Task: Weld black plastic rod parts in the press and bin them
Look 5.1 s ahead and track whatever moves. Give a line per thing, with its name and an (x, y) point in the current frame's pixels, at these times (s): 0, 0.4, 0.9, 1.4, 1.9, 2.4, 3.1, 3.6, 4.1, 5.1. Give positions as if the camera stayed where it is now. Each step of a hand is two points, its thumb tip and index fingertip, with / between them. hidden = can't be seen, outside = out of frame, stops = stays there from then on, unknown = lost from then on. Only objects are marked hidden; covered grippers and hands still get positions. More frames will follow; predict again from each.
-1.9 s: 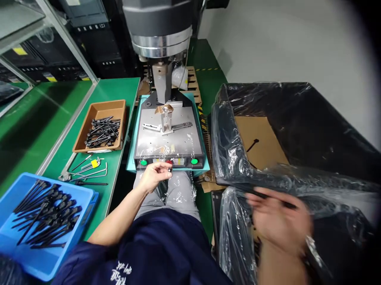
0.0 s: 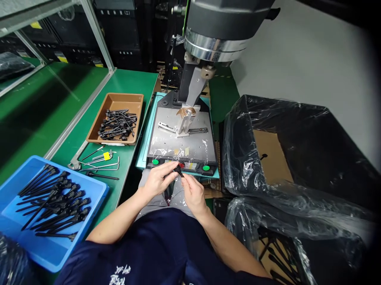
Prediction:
black plastic rod: (183, 176) (180, 177) (179, 175) (180, 175) (191, 157) (186, 123) (177, 143) (175, 150) (178, 139) (184, 119)
small black plastic cap: (177, 168) (176, 168) (176, 167) (179, 167) (193, 147) (188, 111) (176, 129) (172, 136) (176, 125) (188, 109)
left hand: (176, 175)/(180, 165) (175, 172)/(179, 167) (173, 171)/(178, 168) (179, 174)/(183, 166) (198, 149)/(196, 144) (189, 114)/(190, 111) (179, 129)/(177, 127) (173, 135)/(172, 133) (178, 125)/(176, 122) (190, 108)/(190, 110)
right hand: (184, 179)/(178, 174) (184, 179)/(178, 177) (184, 179)/(178, 175) (182, 178)/(178, 180) (193, 157)/(188, 161) (201, 147)/(202, 143) (193, 121)/(191, 119) (185, 117)/(186, 113) (186, 117)/(190, 117) (203, 140)/(200, 141)

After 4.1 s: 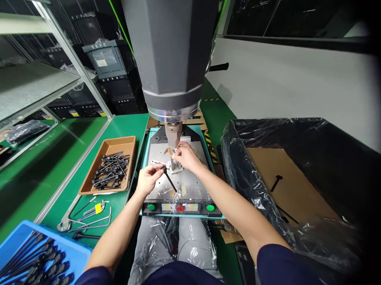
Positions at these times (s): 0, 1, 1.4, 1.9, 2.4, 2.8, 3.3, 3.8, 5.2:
black plastic rod: (170, 180) (174, 157) (175, 156) (175, 159) (175, 158) (175, 158) (177, 156) (174, 158) (174, 159)
small black plastic cap: (164, 168) (175, 149) (174, 149) (175, 150) (174, 150) (174, 150) (176, 148) (175, 149) hidden
clear plastic film sheet: (176, 223) (176, 223) (176, 223) (178, 220) (177, 218) (177, 218) (179, 219) (178, 218) (174, 177)
left hand: (164, 170)/(163, 166) (175, 150)/(176, 151) (172, 149)/(173, 153) (176, 150)/(174, 152) (157, 156)/(156, 154) (159, 171)/(159, 168) (175, 151)/(172, 150) (175, 151)/(171, 149) (160, 136)/(155, 141)
right hand: (174, 157)/(177, 157) (196, 179)/(194, 180) (197, 181)/(195, 182) (203, 181)/(201, 183) (201, 179)/(204, 174) (201, 178)/(201, 178) (202, 177)/(201, 178) (200, 177)/(199, 178) (187, 134)/(190, 135)

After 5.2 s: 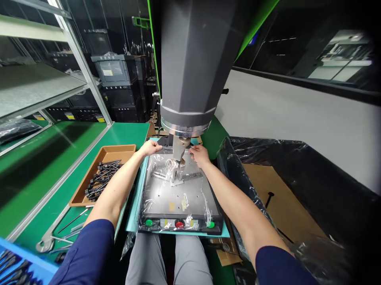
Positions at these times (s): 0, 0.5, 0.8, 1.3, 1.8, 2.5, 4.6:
clear plastic film sheet: (174, 190) (175, 180) (174, 186) (177, 190) (175, 188) stops
left hand: (163, 147)/(157, 151) (156, 138)/(156, 137) (150, 154)/(150, 151) (146, 242)/(146, 242) (145, 230)/(136, 225) (147, 223)/(138, 219) (143, 228)/(137, 218)
right hand: (189, 147)/(191, 148) (188, 145)/(188, 145) (189, 140)/(191, 145) (221, 208)/(222, 205) (210, 225)/(220, 215) (211, 223)/(219, 215) (216, 218)/(220, 211)

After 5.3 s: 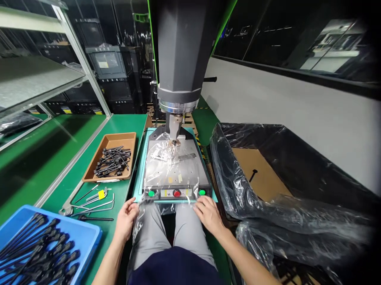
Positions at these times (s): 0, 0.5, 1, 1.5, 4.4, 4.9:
clear plastic film sheet: (168, 176) (170, 224) (170, 213) stops
left hand: (140, 207)/(136, 199) (140, 253)/(138, 245) (137, 246)/(133, 240) (139, 243)/(137, 240) (144, 234)/(139, 236) unknown
right hand: (196, 206)/(194, 207) (195, 229)/(194, 225) (173, 143)/(171, 142) (172, 142)/(171, 141) (176, 140)/(176, 145) (177, 141)/(177, 145)

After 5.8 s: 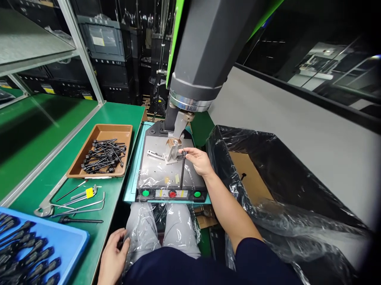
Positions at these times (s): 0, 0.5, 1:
black plastic rod: (183, 169) (179, 185) (162, 213)
small black plastic cap: (184, 153) (181, 168) (164, 193)
left hand: (129, 238)/(127, 232) (148, 225)/(149, 218) (165, 200)/(166, 201)
right hand: (185, 155)/(183, 150) (182, 171)/(181, 164) (165, 197)/(164, 189)

